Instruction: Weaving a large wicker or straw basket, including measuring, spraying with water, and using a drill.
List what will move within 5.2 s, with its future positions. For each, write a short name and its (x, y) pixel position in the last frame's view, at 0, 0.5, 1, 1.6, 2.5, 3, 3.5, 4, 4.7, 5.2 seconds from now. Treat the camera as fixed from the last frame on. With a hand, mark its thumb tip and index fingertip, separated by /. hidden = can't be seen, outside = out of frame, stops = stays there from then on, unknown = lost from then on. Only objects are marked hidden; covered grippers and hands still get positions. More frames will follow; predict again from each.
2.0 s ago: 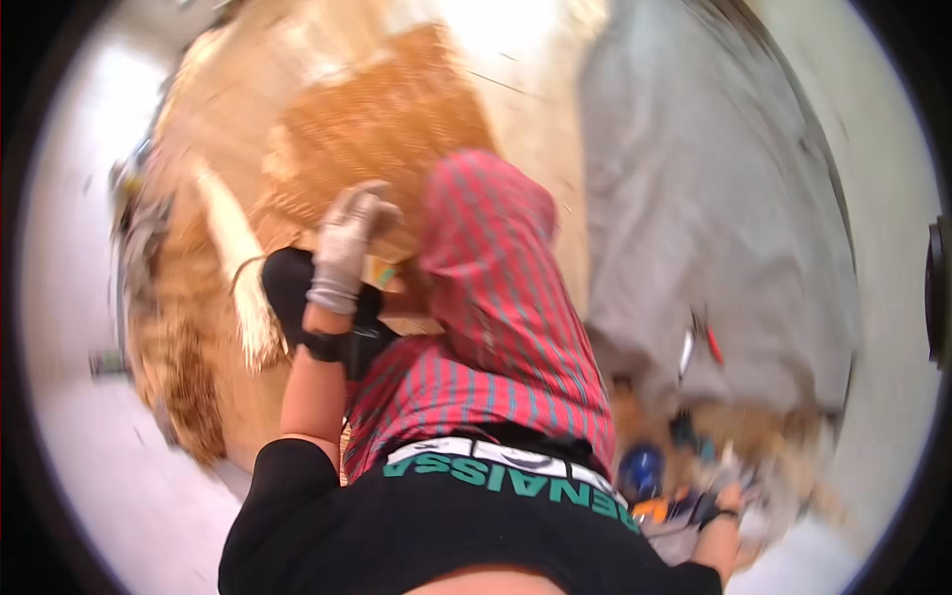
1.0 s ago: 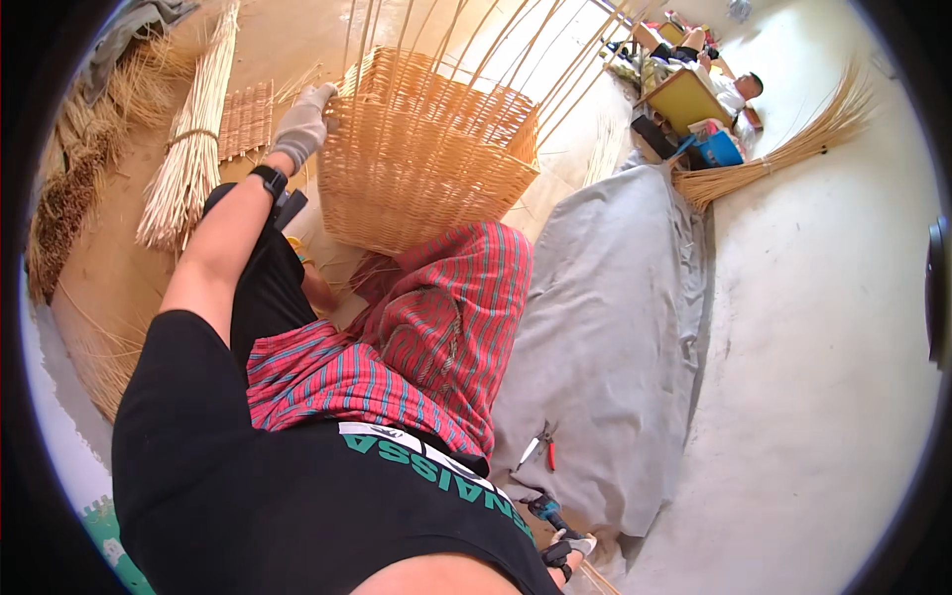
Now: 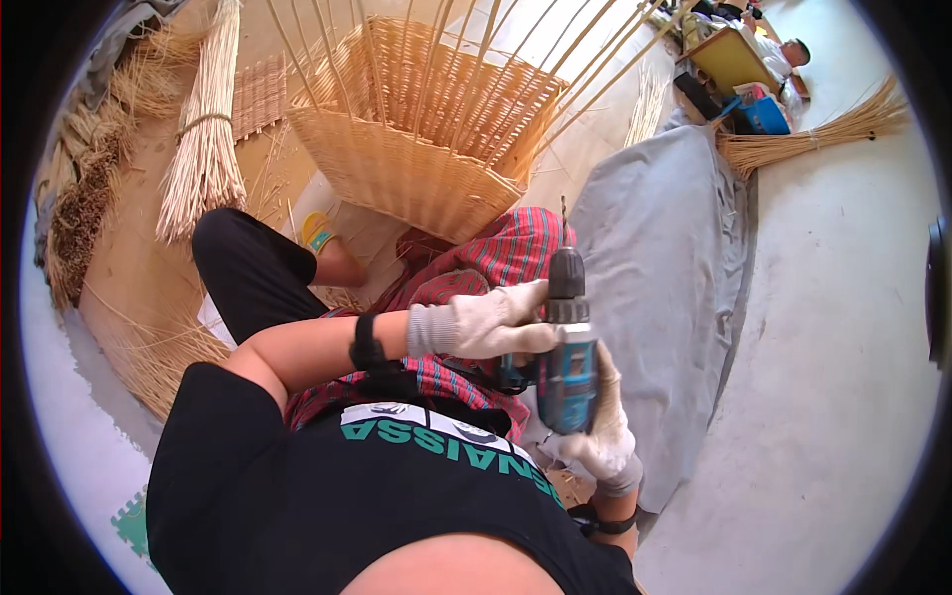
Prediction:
woven wicker basket: (424, 131) (424, 131) (424, 131) (412, 128) (424, 168) (427, 174) (429, 169) (426, 171) (418, 161) (407, 136)
teal and black cordless drill: (565, 357) (507, 387) (578, 310) (721, 327) (602, 246) (593, 238) (580, 232) (593, 235) (546, 197) (615, 271)
left hand: (553, 348)/(575, 290) (482, 184)/(477, 149) (479, 205)/(485, 167) (469, 180)/(457, 179) (447, 220)/(465, 217) (453, 225)/(467, 217) (453, 227)/(459, 219) (454, 226)/(457, 218) (451, 214)/(458, 209) (381, 128)/(373, 145)
right hand: (549, 444)/(592, 349) (492, 386)/(509, 354) (567, 343)/(565, 291) (677, 337)/(706, 279) (584, 302)/(593, 273) (580, 290)/(582, 261) (573, 288)/(570, 255) (589, 293)/(573, 269) (578, 253)/(555, 218) (596, 338)/(596, 305)

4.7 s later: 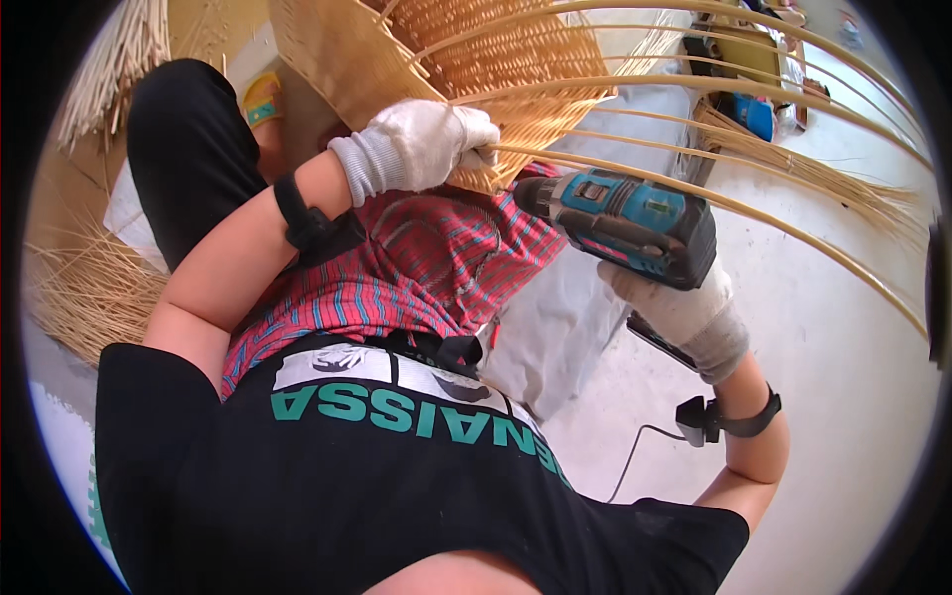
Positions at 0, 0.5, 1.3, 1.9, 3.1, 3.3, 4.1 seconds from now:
woven wicker basket: (443, 67) (448, 31) (346, 56) (348, 61) (354, 65) (356, 67) (411, 23)
teal and black cordless drill: (628, 223) (647, 306) (666, 196) (654, 184) (648, 174) (646, 170) (732, 302)
left hand: (474, 153)/(486, 151) (429, 22)/(400, 36) (390, 145)/(417, 118) (407, 135)/(447, 105) (422, 133)/(444, 113) (423, 131)/(448, 108) (426, 162)/(448, 155)
right hand: (628, 283)/(620, 238) (609, 352)/(616, 321) (626, 238)/(641, 189) (617, 230)/(626, 191) (619, 228)/(608, 194) (616, 220)/(601, 183) (676, 345)/(686, 307)

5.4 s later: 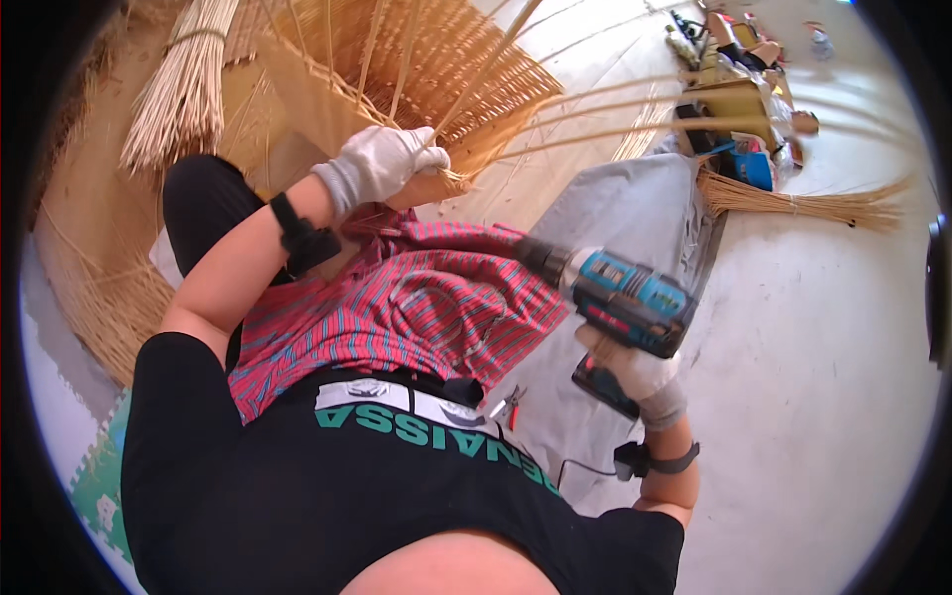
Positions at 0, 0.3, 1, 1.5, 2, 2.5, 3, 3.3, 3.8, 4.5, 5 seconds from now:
woven wicker basket: (409, 86) (420, 124) (421, 134) (427, 141) (430, 143) (422, 123) (368, 115) (382, 129) (375, 133) (405, 171) (405, 175)
teal and black cordless drill: (617, 300) (594, 275) (594, 260) (599, 261) (598, 245) (629, 226) (571, 328) (630, 262) (628, 290) (605, 302) (610, 298)
left hand: (422, 162)/(437, 162) (412, 197)/(439, 193) (422, 204)/(446, 201) (447, 205)/(455, 203) (445, 205)/(458, 201) (423, 204)/(449, 201) (274, 166)/(294, 174) (295, 224)/(331, 190) (432, 208)/(441, 190) (444, 255)/(456, 239) (447, 260)/(454, 239)
right hand: (579, 336)/(589, 298) (556, 316)/(563, 268) (555, 306)/(558, 261) (571, 300)/(565, 265) (566, 288)/(560, 254) (618, 285)/(608, 248) (550, 372)/(548, 333) (594, 296)/(598, 265) (587, 323)/(594, 285) (575, 340)/(577, 307) (580, 338)/(583, 310)

